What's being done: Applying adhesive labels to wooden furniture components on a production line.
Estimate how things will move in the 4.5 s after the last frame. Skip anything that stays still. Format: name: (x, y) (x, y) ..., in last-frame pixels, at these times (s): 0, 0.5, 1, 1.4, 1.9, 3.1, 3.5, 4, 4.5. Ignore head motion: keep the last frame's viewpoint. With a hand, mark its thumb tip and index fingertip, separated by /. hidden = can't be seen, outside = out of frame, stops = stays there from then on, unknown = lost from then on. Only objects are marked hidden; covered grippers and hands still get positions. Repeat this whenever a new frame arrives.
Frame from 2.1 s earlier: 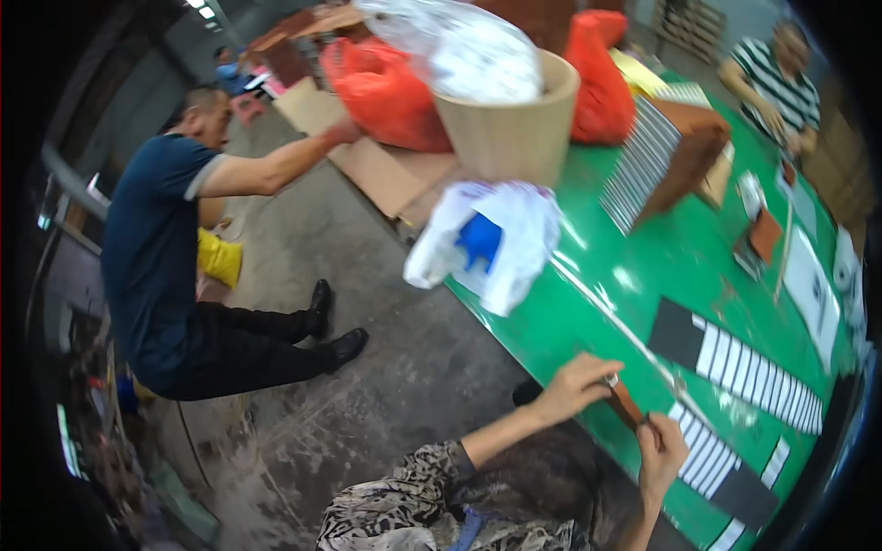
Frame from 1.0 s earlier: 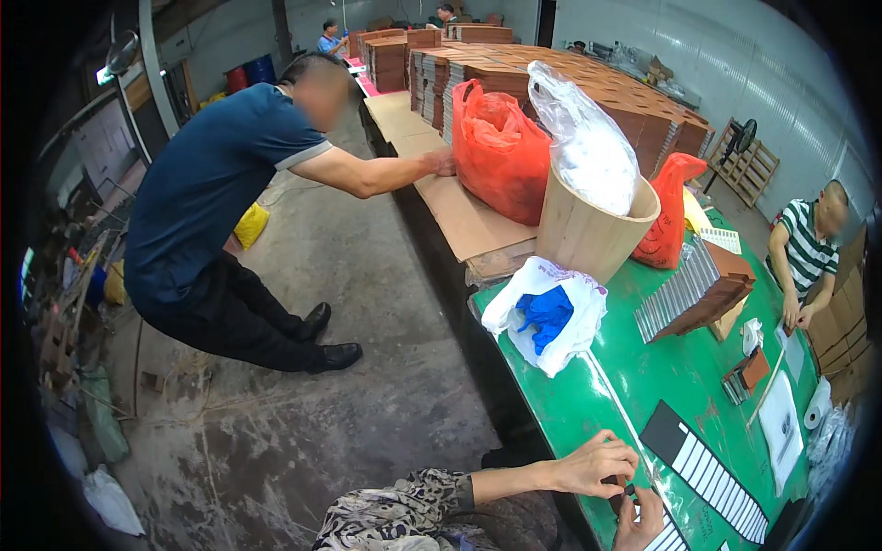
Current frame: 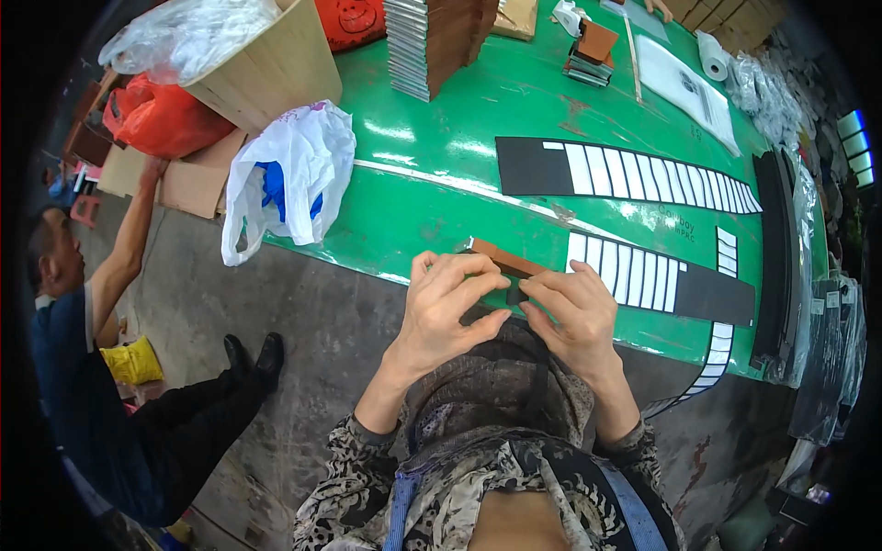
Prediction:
small black adhesive pad: (514, 292) (503, 319) (492, 318) (479, 253) (480, 246) (484, 248) (478, 246) (487, 248) (484, 250)
left hand: (495, 313)/(499, 283) (486, 327)/(485, 308) (485, 331)/(483, 308) (474, 266)/(467, 232) (477, 263)/(476, 240) (474, 263)/(474, 241) (468, 262)/(490, 243) (468, 260)/(482, 236) (463, 260)/(478, 240)
right hand: (526, 304)/(529, 285) (511, 336)/(519, 304) (510, 328)/(508, 310) (510, 272)/(512, 251) (500, 267)/(500, 245) (502, 274)/(505, 240) (552, 290)/(564, 261) (549, 285)/(553, 270) (546, 285)/(549, 272)

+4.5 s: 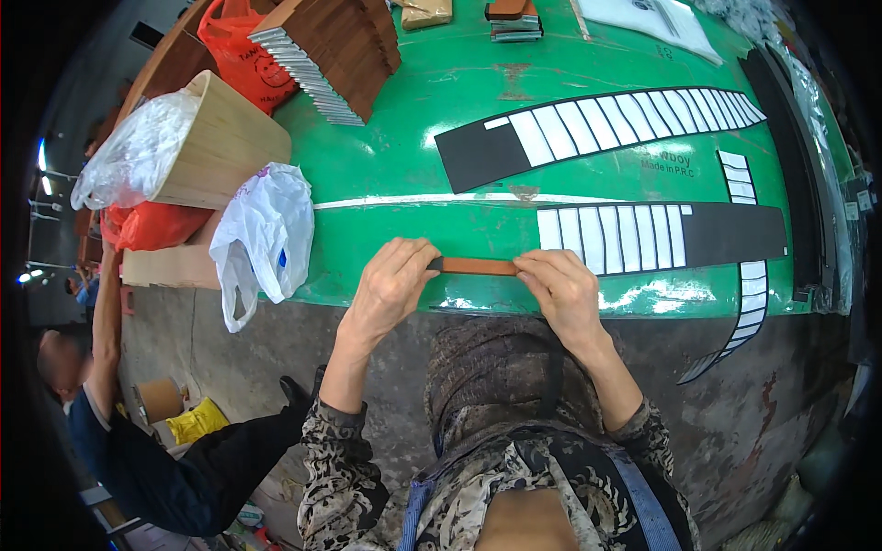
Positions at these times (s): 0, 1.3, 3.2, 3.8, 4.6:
small black adhesive pad: hidden hidden (517, 238) (510, 324) (584, 302)
left hand: (430, 273)/(434, 251) (482, 195)/(496, 163) (500, 245)/(493, 242) (502, 327)/(500, 327) (482, 306)/(483, 294)
right hand: (524, 276)/(522, 261) (512, 157)/(505, 131) (547, 264)/(545, 217) (538, 329)/(530, 316) (587, 312)/(593, 300)

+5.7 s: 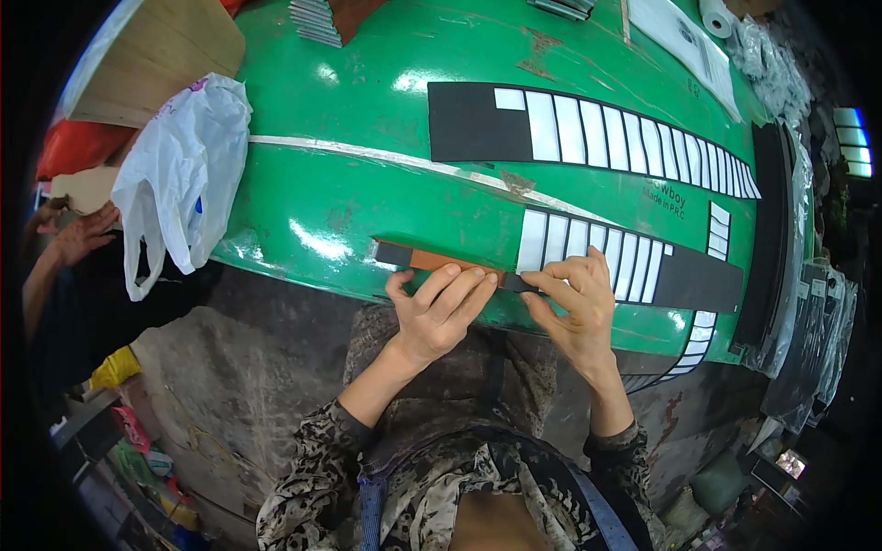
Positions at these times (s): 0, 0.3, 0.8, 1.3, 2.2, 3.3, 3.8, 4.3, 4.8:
brown wood-grain furniture piece: (449, 266) (449, 265) (448, 265) (450, 263) (451, 261) outside outside outside outside
small black adhesive pad: (518, 282) (515, 283) (513, 284) (510, 280) (502, 270) hidden hidden hidden hidden
left hand: (468, 291)/(490, 282) (475, 293)/(491, 281) (470, 293)/(488, 283) (468, 288)/(485, 276) (456, 300)/(486, 278) (374, 245)/(382, 230) (376, 249)/(385, 233) (380, 245)/(391, 226) unknown
right hand: (526, 298)/(527, 277) (523, 299)/(525, 279) (524, 297)/(523, 277) (524, 297)/(531, 265) (508, 290)/(523, 260) (655, 11)/(640, 8) outside outside (595, 126)/(619, 148)

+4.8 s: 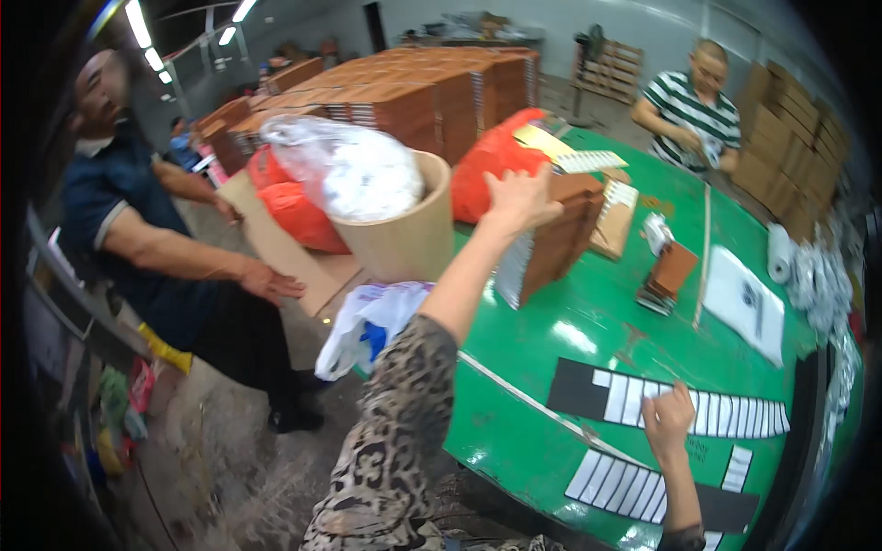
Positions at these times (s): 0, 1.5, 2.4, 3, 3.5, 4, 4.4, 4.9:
brown wood-grain furniture piece: (568, 189) (525, 463) (509, 458) (513, 458) (520, 461) stops
small black adhesive pad: hidden hidden hidden (690, 483) (632, 495) (554, 476) (523, 464) (508, 457)
left hand: (552, 209)/(538, 171) (527, 483)/(539, 474) (517, 471)/(519, 465) (522, 473)/(529, 466) (529, 478)/(538, 472) (506, 468)/(510, 457) (495, 453)/(497, 437) (498, 456)/(500, 440)
right hand: (643, 400)/(654, 414) (547, 483)/(563, 469) (667, 503)/(679, 484) (682, 487)/(694, 486) (619, 499)/(632, 493) (543, 485)/(552, 468) (513, 474)/(529, 460) (506, 468)/(514, 453)

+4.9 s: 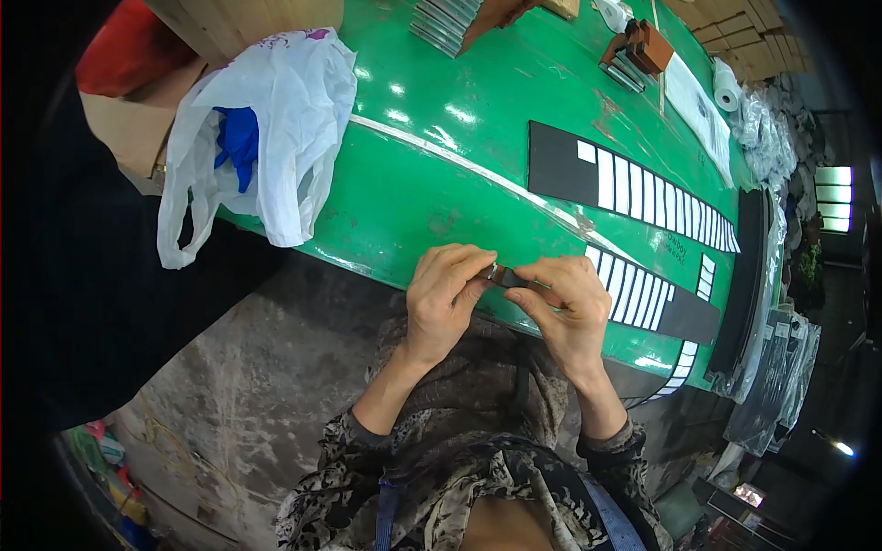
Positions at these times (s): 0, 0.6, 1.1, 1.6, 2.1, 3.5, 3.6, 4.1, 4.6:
brown wood-grain furniture piece: (533, 285) (532, 286) (532, 287) (533, 289) (526, 283) (486, 272) (503, 275) (509, 279) (513, 284)
small black adhesive pad: (510, 278) (506, 278) (504, 277) (504, 278) (496, 266) (446, 255) (454, 253) (461, 262) (464, 266)
left hand: (487, 277)/(490, 253) (487, 278)/(490, 256) (489, 278)/(490, 257) (486, 279)/(490, 257) (480, 269)/(483, 245) (437, 263)/(462, 254) (442, 264)/(468, 250) (527, 318)/(548, 303) (532, 322)/(551, 308)
right hand: (509, 296)/(521, 271) (506, 296)/(517, 271) (504, 293)/(517, 270) (501, 294)/(514, 268) (504, 290)/(520, 264) (559, 315)/(572, 293) (606, 318)/(615, 305) (593, 200)/(597, 189) (556, 183)/(567, 162)

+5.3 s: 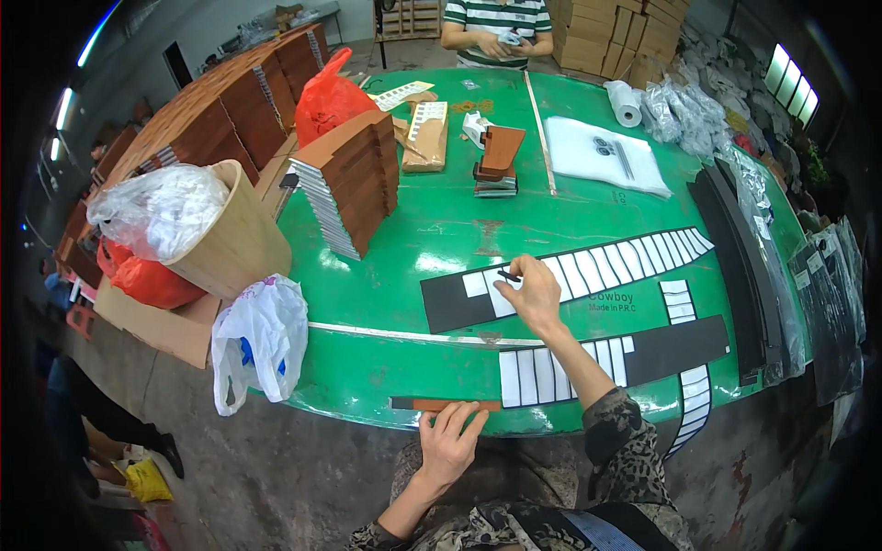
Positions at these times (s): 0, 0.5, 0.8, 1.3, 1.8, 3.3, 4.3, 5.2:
brown wood-grain furniture piece: (446, 405) (444, 397) (445, 399) (448, 401) (450, 402) (444, 396) (457, 386) (516, 135)
small black adhesive pad: (402, 402) (400, 395) (400, 396) (407, 400) (411, 401) (397, 387) (409, 363) hidden
small black adhesive pad: (509, 275) (537, 349) (521, 401) (499, 403) (495, 402) (491, 397) (510, 377) hidden
left hand: (472, 429)/(482, 412) (470, 420)/(479, 404) (469, 418)/(477, 406) (473, 419)/(475, 407) (477, 418)/(478, 407) (463, 412)/(475, 397) (412, 388)/(404, 362) (443, 337)/(447, 328)
right hand: (500, 286)/(514, 274) (531, 355)/(542, 339) (516, 415)/(521, 394) (496, 414)/(500, 396) (493, 411)/(497, 394) (497, 407)/(503, 388) (508, 390)/(505, 378) (532, 146)/(534, 151)

